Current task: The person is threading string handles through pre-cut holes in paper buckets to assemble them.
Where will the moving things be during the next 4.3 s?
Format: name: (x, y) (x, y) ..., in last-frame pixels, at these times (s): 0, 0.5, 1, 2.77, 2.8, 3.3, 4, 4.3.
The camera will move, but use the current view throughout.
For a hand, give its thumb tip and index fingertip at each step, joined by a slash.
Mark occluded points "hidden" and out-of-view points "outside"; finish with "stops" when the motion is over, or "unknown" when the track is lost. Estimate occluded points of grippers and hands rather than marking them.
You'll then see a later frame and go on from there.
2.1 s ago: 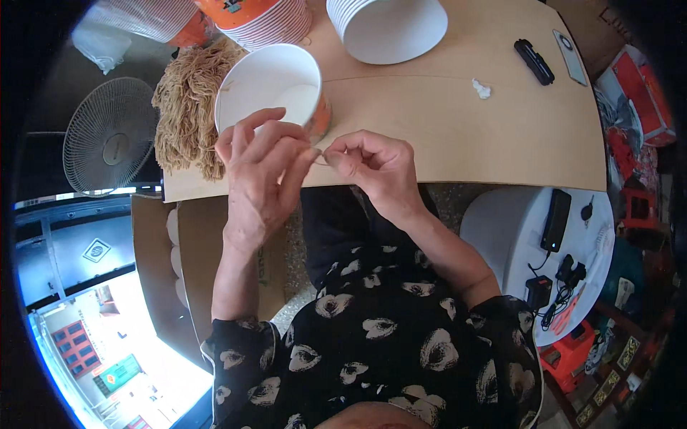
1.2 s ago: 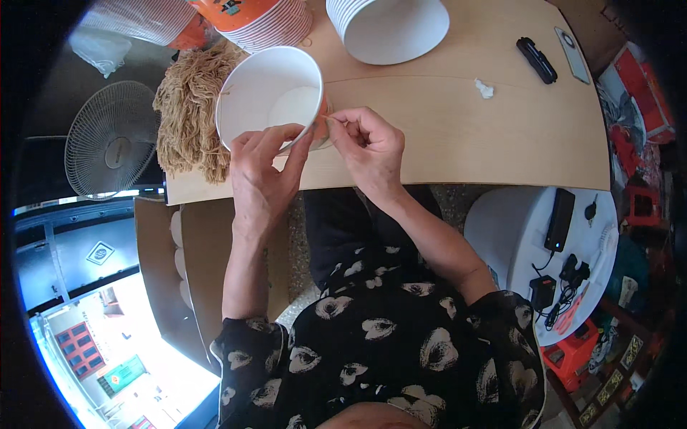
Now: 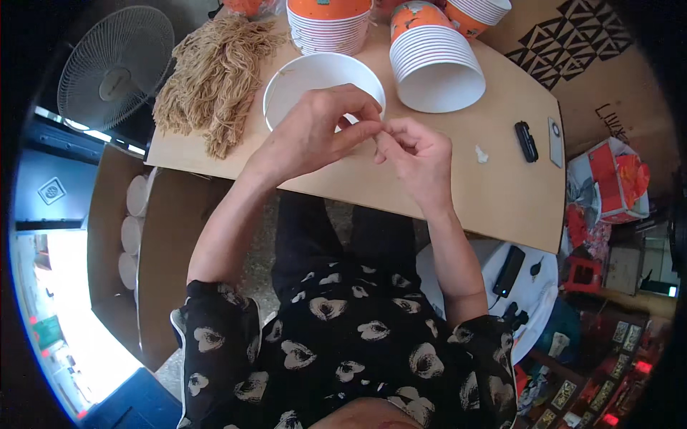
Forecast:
orange paper bucket: (322, 97) (348, 107) (352, 104) (338, 98) stops
tan string handle: (381, 127) (390, 139) (392, 136) (401, 111) (400, 111) (399, 113) (406, 125) (406, 117)
left hand: (373, 130)/(371, 122) (374, 172)/(375, 152) (338, 164)/(352, 144) (410, 92)/(418, 86) (409, 89)/(419, 83) (388, 118)/(392, 112) (392, 134)/(396, 132) (392, 140)/(406, 128)
right hand: (380, 135)/(376, 128) (394, 130)/(387, 133) (401, 126)/(391, 125) (418, 118)/(411, 114) (416, 118)/(408, 114) (420, 106)/(412, 102) (423, 129)/(423, 124) (420, 119)/(418, 113)

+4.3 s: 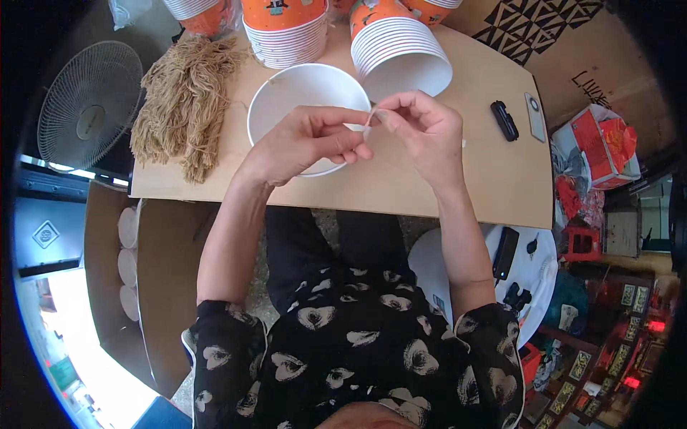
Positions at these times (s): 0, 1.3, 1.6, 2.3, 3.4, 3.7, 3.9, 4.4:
tan string handle: (370, 116) (361, 96) (361, 97) (366, 115) (365, 131) (371, 127) stops
left hand: (358, 141)/(373, 126) (353, 132)/(372, 101) (361, 135)/(378, 100) (356, 119)/(361, 115) (358, 118)/(359, 122) (364, 125)/(364, 126) stops
right hand: (385, 116)/(383, 110) (383, 117)/(379, 110) (369, 112)/(365, 107) (376, 118)/(372, 113) (380, 133)/(380, 126) stops

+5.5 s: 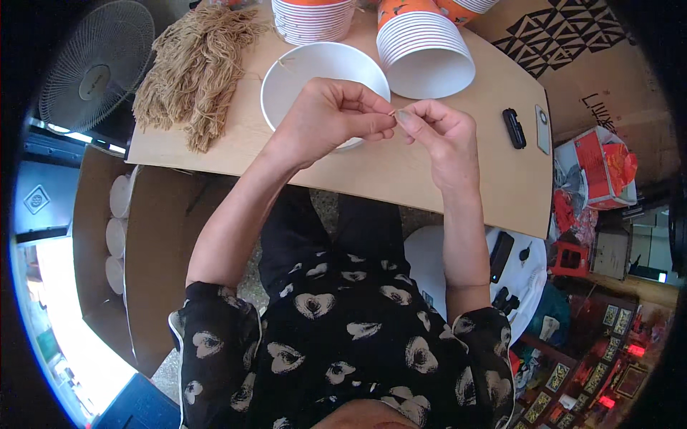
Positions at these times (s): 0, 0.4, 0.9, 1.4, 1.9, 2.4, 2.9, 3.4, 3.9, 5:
tan string handle: (392, 113) (391, 110) (387, 117) (385, 126) (384, 125) (384, 128) (387, 132) stops
left hand: (388, 122)/(389, 116) (385, 118)/(387, 115) (383, 121)/(384, 114) (378, 129)/(381, 121) (380, 129)/(378, 123) (379, 128)/(380, 123) (380, 131)/(382, 127) stops
right hand: (401, 114)/(398, 117) (410, 112)/(406, 113) (396, 126)/(395, 116) (393, 131)/(388, 119) (404, 123)/(392, 114) (396, 136)/(391, 126) (394, 138)/(391, 130) (395, 134)/(393, 130) (399, 139)/(395, 126) (391, 126)/(387, 129)

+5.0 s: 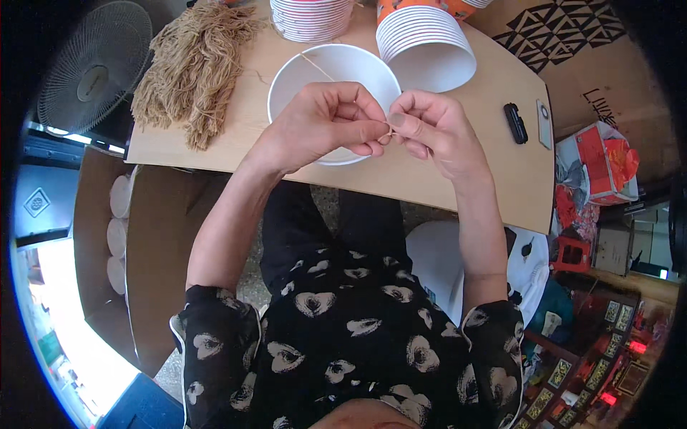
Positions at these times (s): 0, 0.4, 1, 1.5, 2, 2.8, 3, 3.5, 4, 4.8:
orange paper bucket: (333, 97) (333, 97) (333, 97) (333, 97) (333, 97) (324, 118) (325, 123) (325, 107) (326, 92) outside
tan string handle: (389, 128) (389, 128) (381, 121) (386, 119) (341, 90) (377, 108) (386, 104) (386, 93) (341, 46) hidden
left hand: (382, 129)/(381, 125) (381, 128)/(381, 125) (373, 130)/(374, 112) (370, 144)/(373, 124) (382, 135)/(376, 137) (368, 157)/(360, 155) (353, 166)/(350, 163) (335, 167)/(339, 161) (313, 157)/(328, 146) outside
right hand: (392, 120)/(388, 123) (397, 111)/(390, 116) (401, 108)/(395, 114) (401, 104)/(396, 108) (386, 115)/(386, 118) (381, 97)/(384, 111) (387, 84)/(390, 99) (411, 89)/(405, 92) (380, 83)/(368, 63) (411, 52)/(458, 20)

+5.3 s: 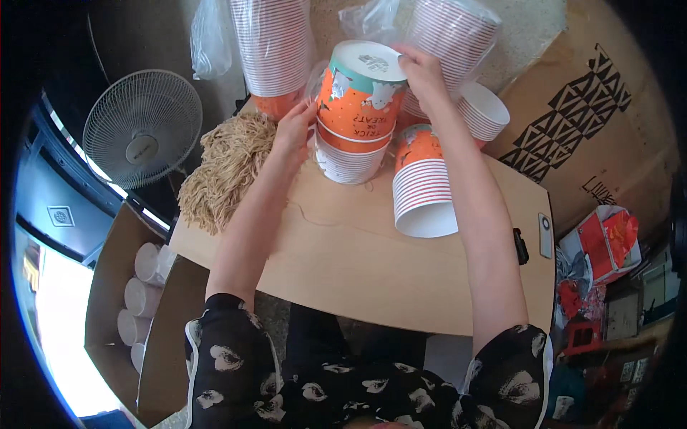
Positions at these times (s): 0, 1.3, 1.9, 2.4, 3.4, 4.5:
orange paper bucket: (361, 94) (354, 117) (354, 117) (354, 117) (354, 117) hidden
orange paper bucket: (427, 219) (434, 223) (417, 289) (377, 253) (381, 263) (381, 263)
tan string handle: (313, 221) (313, 221) (313, 221) (313, 221) (307, 205) (393, 330)
left hand: (312, 100)/(314, 96) (438, 189)/(441, 181) (432, 183)/(429, 172) (311, 249)/(320, 231) (317, 227)/(314, 222) (391, 335)/(390, 324)
right hand: (399, 58)/(392, 44) (460, 200)/(461, 198) (450, 254)/(460, 249) (419, 247)/(423, 250) (429, 296)/(422, 310) (473, 283)/(478, 273)

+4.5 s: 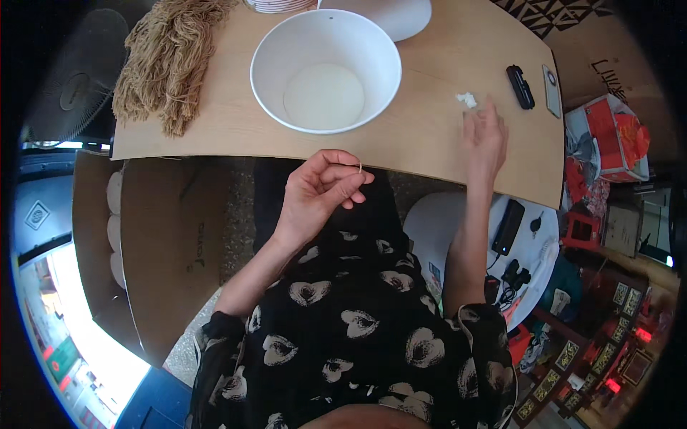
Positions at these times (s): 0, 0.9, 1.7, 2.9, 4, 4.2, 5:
orange paper bucket: (325, 73) (325, 73) (325, 73) (339, 74) (329, 66) (339, 63) (301, 84)
tan string handle: (361, 168) (375, 181) (342, 214) (364, 216) (372, 177) (369, 178) (404, 92)
left hand: (359, 177)/(358, 162) (368, 193)/(373, 191) (319, 169)/(322, 143) (348, 140)/(348, 128) (381, 101)/(379, 97) (394, 104)/(394, 93) (400, 104)/(406, 89)
right hand: (472, 121)/(478, 109) (380, 173)/(378, 168) (374, 177)/(372, 173) (372, 141)/(381, 138) (406, 115)/(405, 101) (396, 112)/(395, 98) (424, 94)/(420, 85)

